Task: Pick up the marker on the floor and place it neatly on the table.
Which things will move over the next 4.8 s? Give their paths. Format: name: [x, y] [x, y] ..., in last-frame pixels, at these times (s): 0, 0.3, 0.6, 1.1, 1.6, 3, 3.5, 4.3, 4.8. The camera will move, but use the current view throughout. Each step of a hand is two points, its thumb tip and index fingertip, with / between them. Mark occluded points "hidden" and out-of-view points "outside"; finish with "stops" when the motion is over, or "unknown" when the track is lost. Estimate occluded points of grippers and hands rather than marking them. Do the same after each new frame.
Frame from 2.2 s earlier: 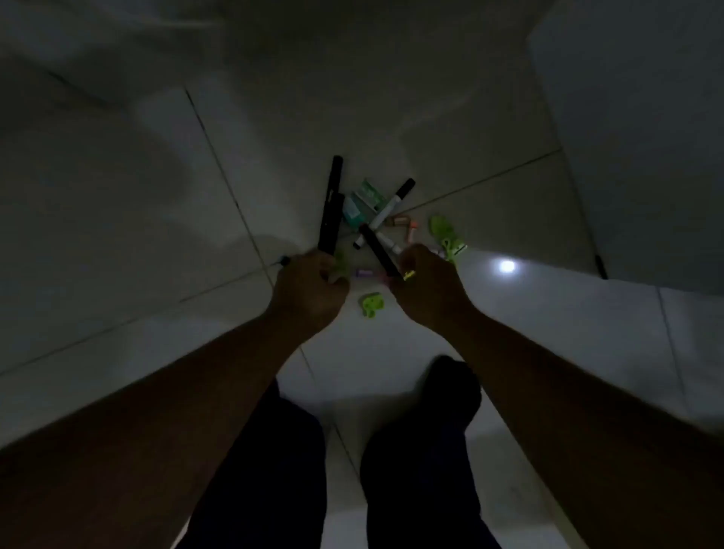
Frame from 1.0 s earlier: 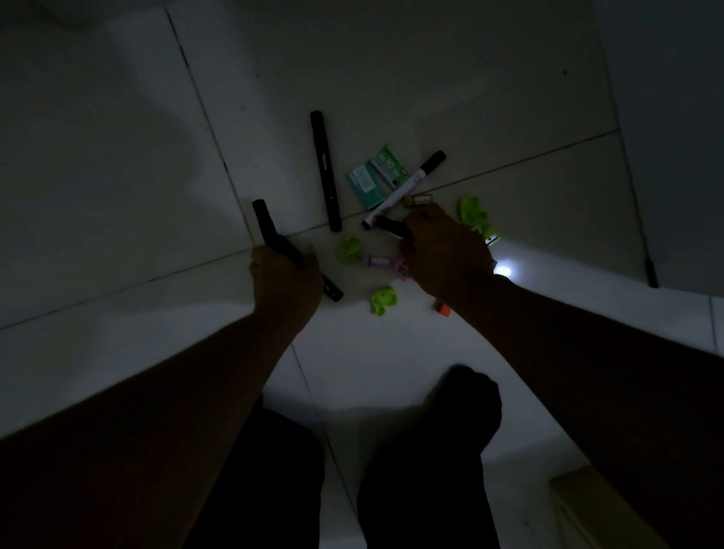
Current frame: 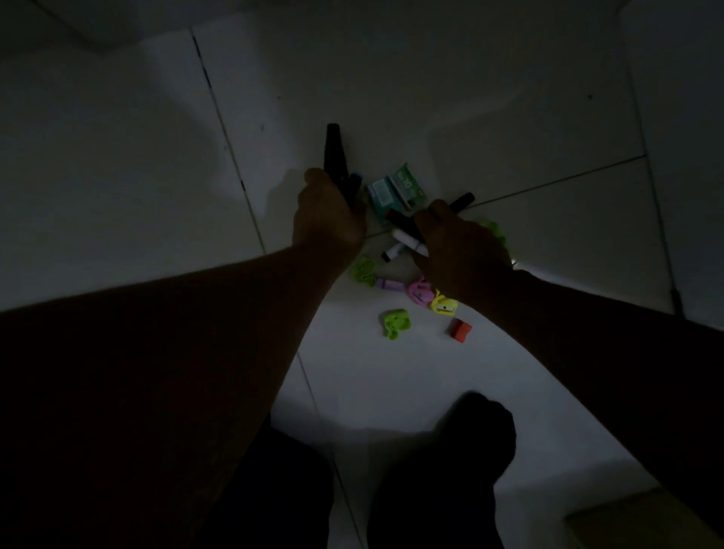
bunch of black markers: [338, 175] [343, 175] [331, 185] [323, 199] [331, 224] hidden hidden hidden hidden
bunch of white and black markers: [411, 234] [424, 226] [464, 178] [457, 223] hidden hidden hidden hidden hidden
left hand: [359, 195]/[323, 180] [366, 203]/[332, 187] [363, 204]/[331, 190] [354, 207]/[328, 214] [435, 206]/[402, 239] unknown
right hand: [409, 243]/[419, 220] [414, 242]/[424, 215] [427, 199]/[448, 182] [410, 233]/[431, 212] [488, 202]/[468, 222] unknown

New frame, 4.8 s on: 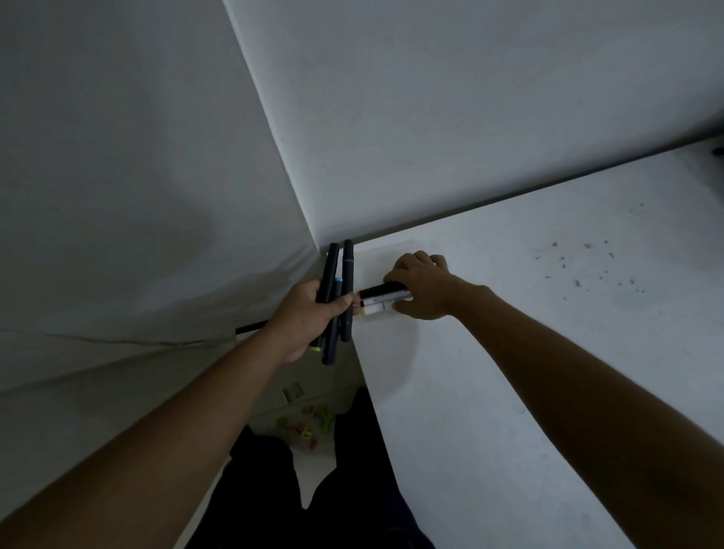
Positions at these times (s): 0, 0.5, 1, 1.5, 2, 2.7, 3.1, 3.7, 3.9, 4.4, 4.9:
bunch of black markers: [335, 299] [347, 295] [341, 306] [345, 306] [349, 284] [386, 278] [403, 290] [402, 297] stops
bunch of white and black markers: [386, 298] [389, 303] [392, 304] [389, 307] [401, 309] [401, 309] [401, 309] [401, 309] hidden hidden hidden
left hand: [352, 297]/[352, 294] [361, 293]/[360, 289] [359, 301]/[357, 301] [363, 300]/[358, 298] [361, 277]/[367, 277] [384, 254]/[383, 261] [365, 273]/[349, 251] [372, 308]/[372, 290] [379, 313]/[375, 281] [397, 325]/[378, 288] [387, 325]/[378, 285]
right hand: [392, 303]/[384, 281] [392, 301]/[390, 285] [378, 307]/[375, 287] [379, 297]/[379, 291] [394, 268]/[389, 271] [399, 286]/[388, 288] [422, 293]/[417, 292] [427, 290]/[414, 280] [425, 292]/[411, 279] [418, 289]/[407, 273] [413, 299]/[408, 284]

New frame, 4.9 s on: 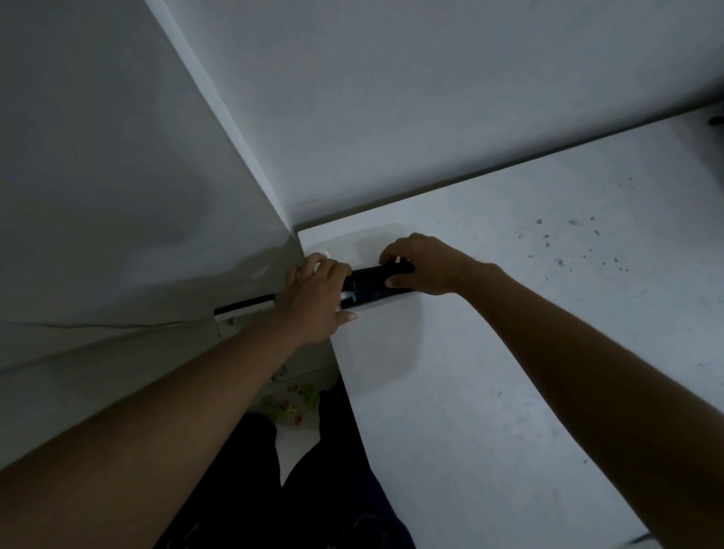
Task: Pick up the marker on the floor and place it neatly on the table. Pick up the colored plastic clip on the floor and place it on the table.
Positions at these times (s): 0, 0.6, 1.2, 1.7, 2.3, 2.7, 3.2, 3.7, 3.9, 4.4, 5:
left hand: [359, 309]/[350, 267] [356, 309]/[352, 273] [355, 310]/[353, 272] [354, 311]/[351, 271] [319, 305]/[317, 268] [227, 367]/[231, 335] [130, 467]/[142, 439] [189, 449]/[195, 433] [228, 439]/[231, 428] [266, 421]/[265, 413] [276, 419]/[284, 405]
right hand: [387, 280]/[382, 264] [395, 274]/[386, 271] [388, 295]/[386, 265] [389, 284]/[391, 263] [407, 265]/[397, 260] [300, 357]/[305, 343] [192, 472]/[209, 452] [240, 457]/[248, 449] [259, 441]/[268, 434] [287, 427]/[297, 415] [293, 415]/[295, 408]

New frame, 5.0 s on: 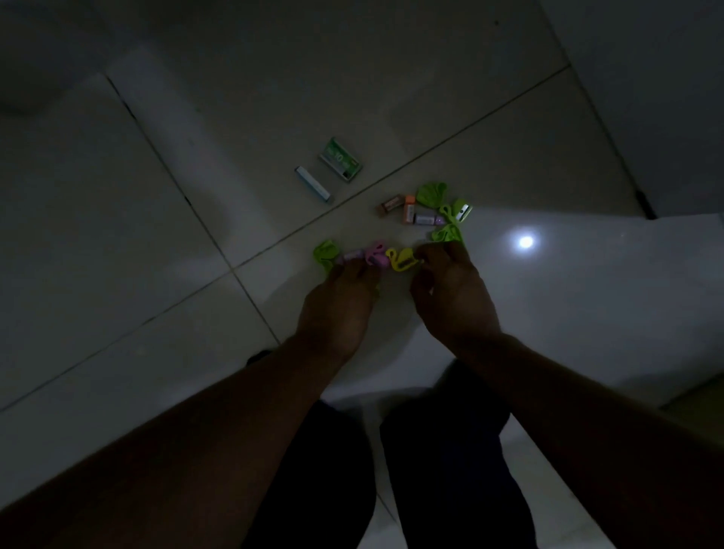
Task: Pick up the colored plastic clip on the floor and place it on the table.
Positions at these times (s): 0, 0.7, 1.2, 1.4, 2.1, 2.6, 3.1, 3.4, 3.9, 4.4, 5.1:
bunch of green plastic clips: [327, 254] [343, 260] [359, 239] [405, 214] [414, 194] [420, 179] [409, 120] hidden hidden hidden hidden
bunch of pink, yellow, red and green clips: [390, 258] [394, 252] [429, 256] [468, 233] [461, 221] [468, 233] [546, 147] hidden hidden hidden hidden
left hand: [371, 294]/[378, 259] [337, 263]/[335, 252] [360, 240]/[370, 218] [415, 217]/[415, 194] [431, 212]/[447, 172] [442, 186]/[431, 167] [468, 115]/[441, 94] unknown
right hand: [418, 271]/[415, 254] [380, 275]/[371, 243] [409, 281]/[411, 250] [450, 251]/[461, 222] [451, 240]/[455, 199] [461, 246]/[465, 210] [499, 167]/[521, 131] unknown

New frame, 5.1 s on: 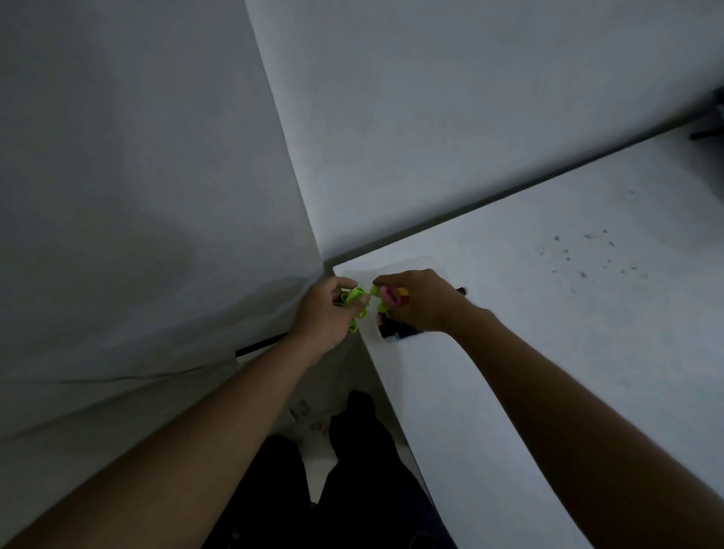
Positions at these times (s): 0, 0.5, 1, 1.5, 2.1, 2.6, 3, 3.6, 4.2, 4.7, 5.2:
bunch of green plastic clips: [354, 302] [351, 302] [353, 302] [355, 303] [356, 302] [370, 304] [363, 299] [365, 304] [366, 308] [365, 309] [354, 309]
bunch of pink, yellow, red and green clips: [390, 297] [394, 289] [391, 281] [392, 285] [389, 289] [397, 286] [397, 288] [394, 292] [395, 296] [397, 292] [385, 297]
left hand: [366, 295]/[357, 284] [363, 296]/[353, 286] [363, 294]/[354, 284] [366, 296]/[358, 286] [368, 295]/[359, 285] [382, 307]/[377, 281] [371, 302]/[370, 279] [374, 308]/[370, 278] [373, 313]/[373, 281] [374, 315]/[371, 281] [366, 310]/[362, 286]
right hand: [385, 306]/[376, 282] [389, 303]/[383, 269] [385, 293]/[381, 268] [392, 285]/[392, 264] [389, 293]/[390, 271] [396, 289]/[399, 262] [422, 291]/[403, 256] [391, 297]/[394, 281] [396, 297]/[400, 283] [390, 295]/[401, 279] [380, 297]/[377, 280]

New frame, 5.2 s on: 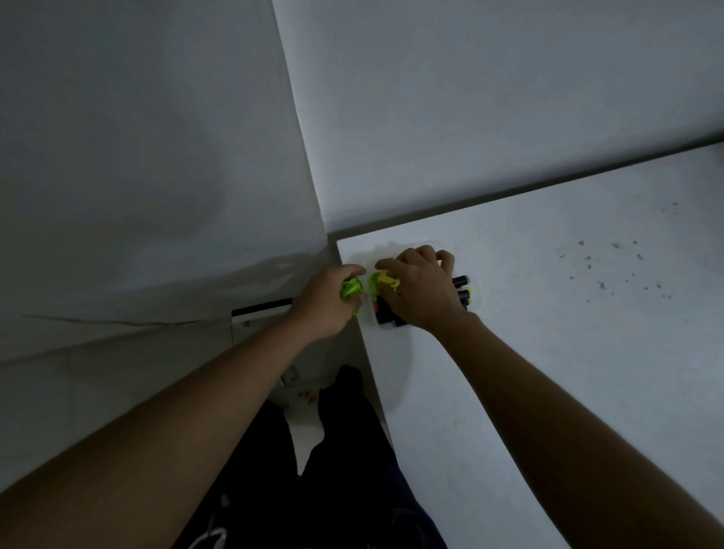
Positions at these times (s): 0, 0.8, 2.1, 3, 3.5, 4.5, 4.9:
bunch of green plastic clips: [352, 289] [354, 287] [348, 277] [349, 282] [350, 280] [349, 278] [370, 267]
left hand: [365, 291]/[364, 265] [363, 292]/[364, 268] [361, 277]/[359, 258] [361, 283]/[360, 263] [361, 283]/[361, 263] [361, 282]/[361, 262] [392, 272]/[377, 235]
right hand: [381, 280]/[381, 261] [404, 274]/[406, 259] [395, 273]/[397, 261] [399, 271]/[403, 262] [419, 268]/[426, 256] [398, 274]/[398, 266] [389, 252]/[383, 252]

